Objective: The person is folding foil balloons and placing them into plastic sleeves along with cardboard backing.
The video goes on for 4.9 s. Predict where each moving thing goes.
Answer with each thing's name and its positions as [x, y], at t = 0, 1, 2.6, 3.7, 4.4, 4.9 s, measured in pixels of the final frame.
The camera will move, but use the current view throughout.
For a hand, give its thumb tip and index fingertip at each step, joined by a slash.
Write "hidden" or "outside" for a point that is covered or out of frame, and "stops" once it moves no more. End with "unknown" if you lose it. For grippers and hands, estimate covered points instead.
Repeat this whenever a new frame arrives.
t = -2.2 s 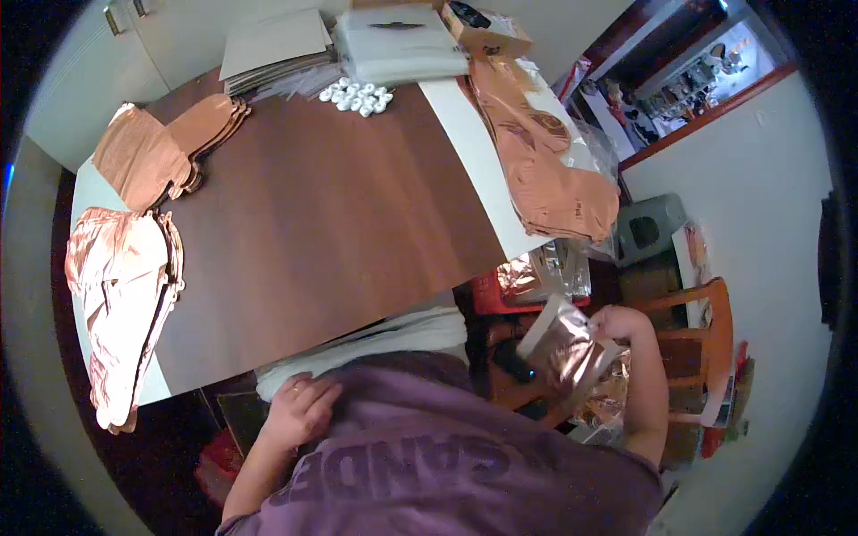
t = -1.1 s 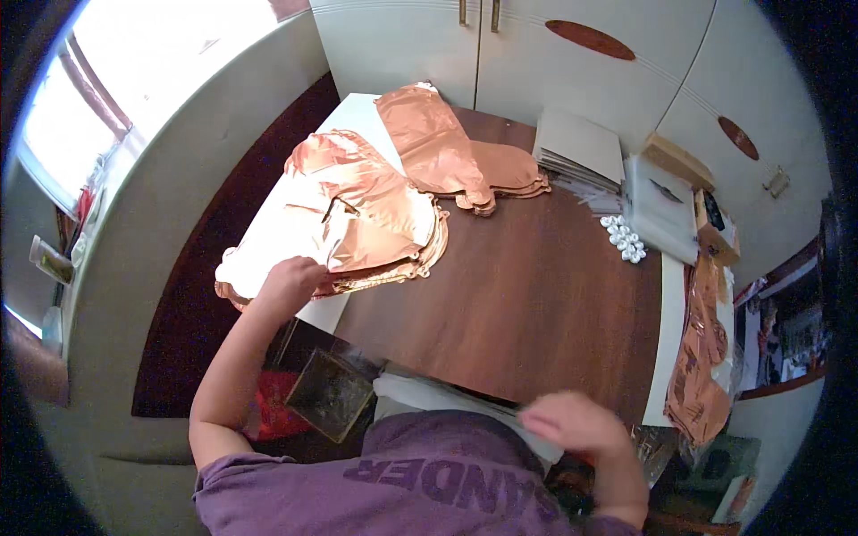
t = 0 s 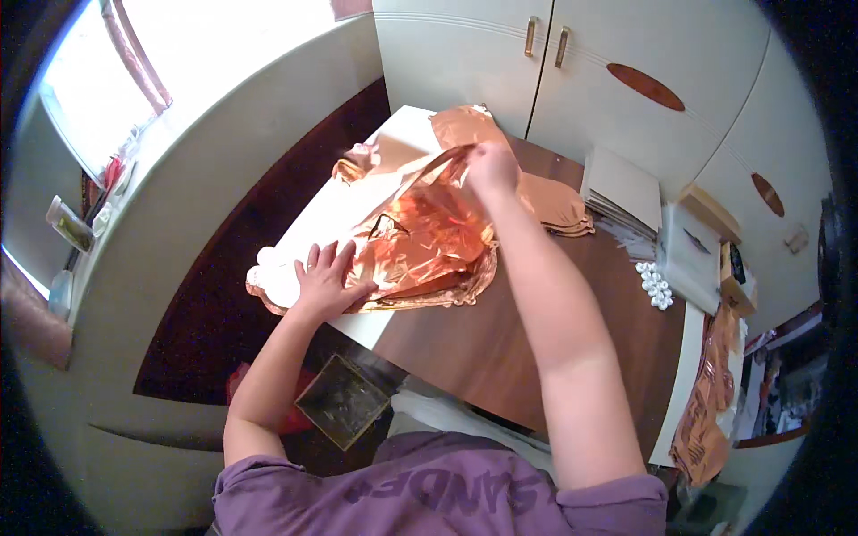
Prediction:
rose-gold foil letter A balloon: [409, 172] [571, 338] [537, 352] stops
rose-gold foil letter B balloon: [706, 402] [706, 402] hidden [592, 374] [586, 358] [591, 358]
left hand: [374, 288]/[350, 244] [468, 280]/[477, 253] [682, 419]/[695, 376] [510, 366]/[528, 325] [527, 241]/[534, 229] [522, 224]/[525, 219]
right hand: [471, 149]/[473, 154] [582, 360]/[601, 334] unknown

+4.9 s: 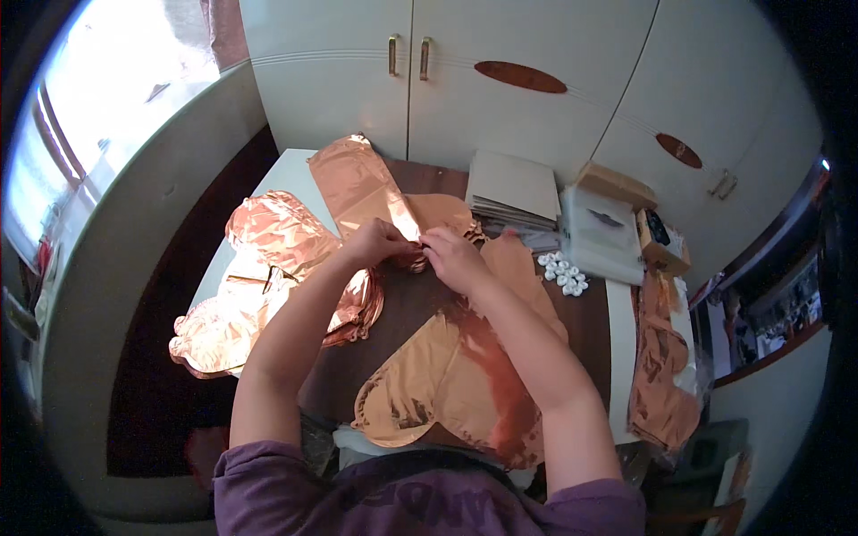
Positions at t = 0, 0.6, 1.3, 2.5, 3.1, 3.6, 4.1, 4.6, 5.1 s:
rose-gold foil letter L balloon: [375, 201] [375, 192] [371, 193] [443, 157] [550, 408] [523, 370] [519, 367] [510, 374] [512, 381]
left hand: [403, 247]/[407, 241] [407, 225]/[402, 222] [399, 240]/[400, 224] [411, 154]/[426, 134] [445, 418]/[464, 382] [450, 423]/[458, 390] [442, 386]/[449, 365] [452, 405]/[467, 377] [482, 403]/[495, 385]
right hand: [424, 253]/[422, 238] [426, 258]/[423, 254] [414, 224]/[416, 217] [448, 164]/[452, 98] [599, 424]/[599, 412] [530, 454]/[531, 435] [528, 452]/[529, 436] [515, 492]/[522, 481] [529, 455]/[520, 454]

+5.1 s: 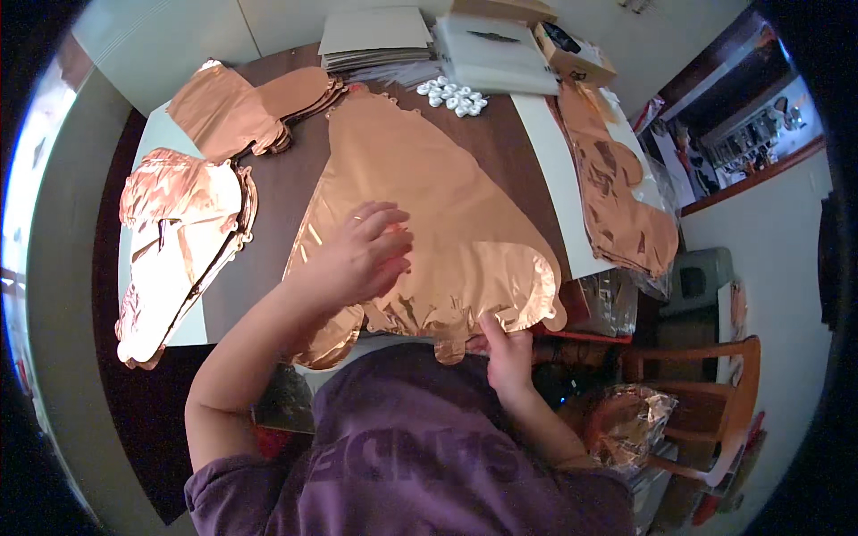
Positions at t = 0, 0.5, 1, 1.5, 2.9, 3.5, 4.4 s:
rose-gold foil letter L balloon: [429, 228] [433, 224] [433, 216] [431, 209] [427, 219] [430, 212] [422, 210]
left hand: [400, 264]/[404, 238] [418, 255]/[426, 234] [422, 254]/[438, 234] [407, 270]/[444, 227] [427, 274]/[449, 245] [427, 277]/[451, 248] [425, 277]/[437, 218]
right hand: [487, 311]/[478, 313] [485, 308]/[479, 313] [498, 302]/[492, 302] [443, 338]/[441, 319] [471, 303]/[459, 272] [478, 327]/[468, 310] [484, 323]/[468, 295]

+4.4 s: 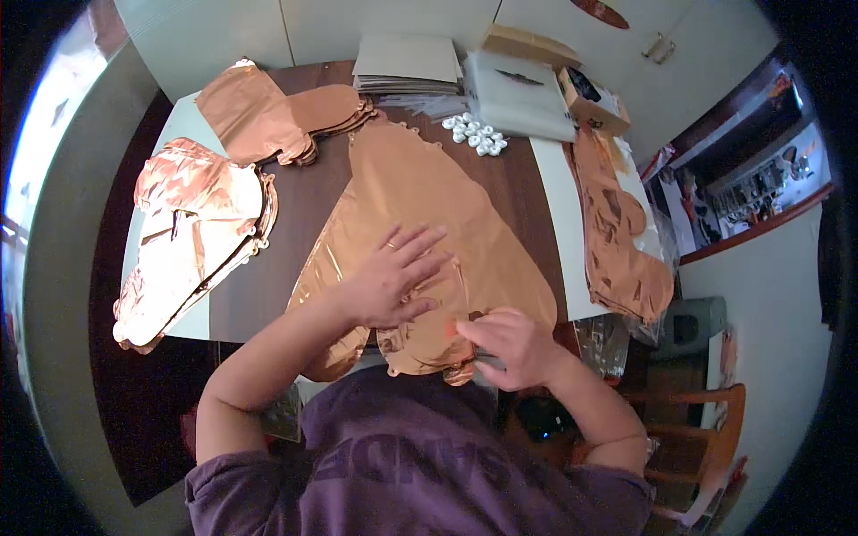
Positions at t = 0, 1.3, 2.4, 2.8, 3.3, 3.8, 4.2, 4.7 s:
rose-gold foil letter A balloon: [332, 261] [332, 261] [332, 261] [332, 261] [332, 261] [332, 261] [428, 261] [407, 266]
rose-gold foil letter L balloon: [436, 241] [423, 236] hidden hidden [412, 247] [416, 238] [421, 240] [413, 238]
left hand: [430, 305]/[449, 250] [416, 288]/[418, 238] [349, 296]/[341, 243] [348, 294]/[342, 241] [428, 277]/[426, 212] [418, 290]/[417, 222] [421, 291]/[422, 222] [409, 294]/[423, 222]
right hand: [481, 354]/[469, 326] [451, 197]/[446, 199] unknown

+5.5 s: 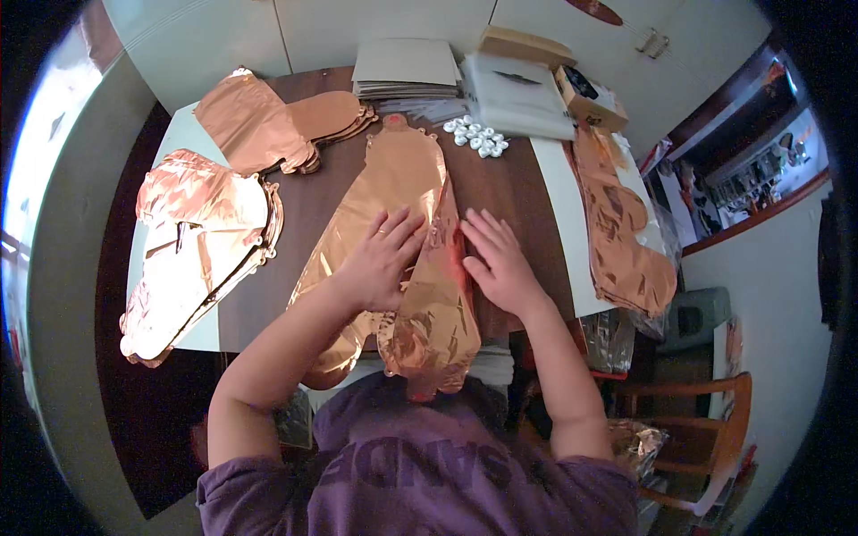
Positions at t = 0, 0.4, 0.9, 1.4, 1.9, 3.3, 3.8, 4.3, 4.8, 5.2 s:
left hand: [417, 289]/[423, 227] [420, 289]/[426, 221] [390, 256]/[397, 223] [409, 242]/[417, 207] [449, 216]/[447, 189] [405, 220]/[389, 185] [408, 217]/[400, 183] [408, 220]/[407, 185] [410, 218]/[408, 185] [414, 214]/[408, 181]
right hand: [468, 258]/[465, 223] [443, 258]/[448, 212] [436, 259]/[442, 210] [434, 263]/[440, 216] [441, 262]/[450, 219] [430, 272]/[432, 226] [434, 258]/[435, 216] [433, 234]/[440, 197] [440, 242]/[445, 197] [436, 277]/[438, 230]

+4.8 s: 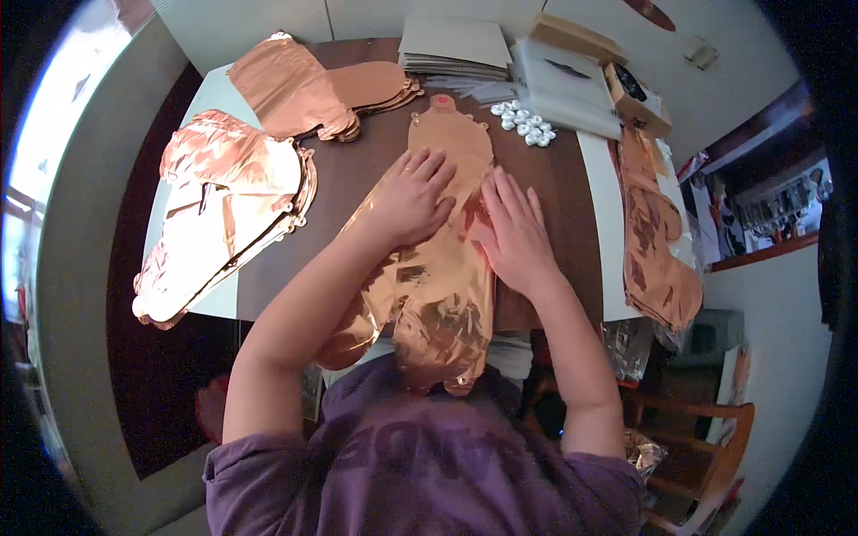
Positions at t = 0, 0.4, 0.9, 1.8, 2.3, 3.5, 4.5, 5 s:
rose-gold foil letter A balloon: [432, 255] [437, 252] [436, 249] [437, 246] [427, 246] [457, 246] stops
rose-gold foil letter L balloon: [446, 241] [450, 239] [450, 237] [449, 233] [452, 232] [455, 225] stops
left hand: [449, 199]/[450, 164] [453, 194]/[450, 160] [452, 194]/[448, 168] [486, 190]/[495, 164] [349, 253]/[347, 224] [443, 290]/[435, 228] unknown
right hand: [478, 226]/[488, 181] [470, 262]/[478, 214] [469, 265]/[474, 214] [461, 308]/[471, 252] [474, 300]/[478, 249] [487, 264]/[484, 234] [434, 151]/[413, 130] [477, 179]/[475, 156]

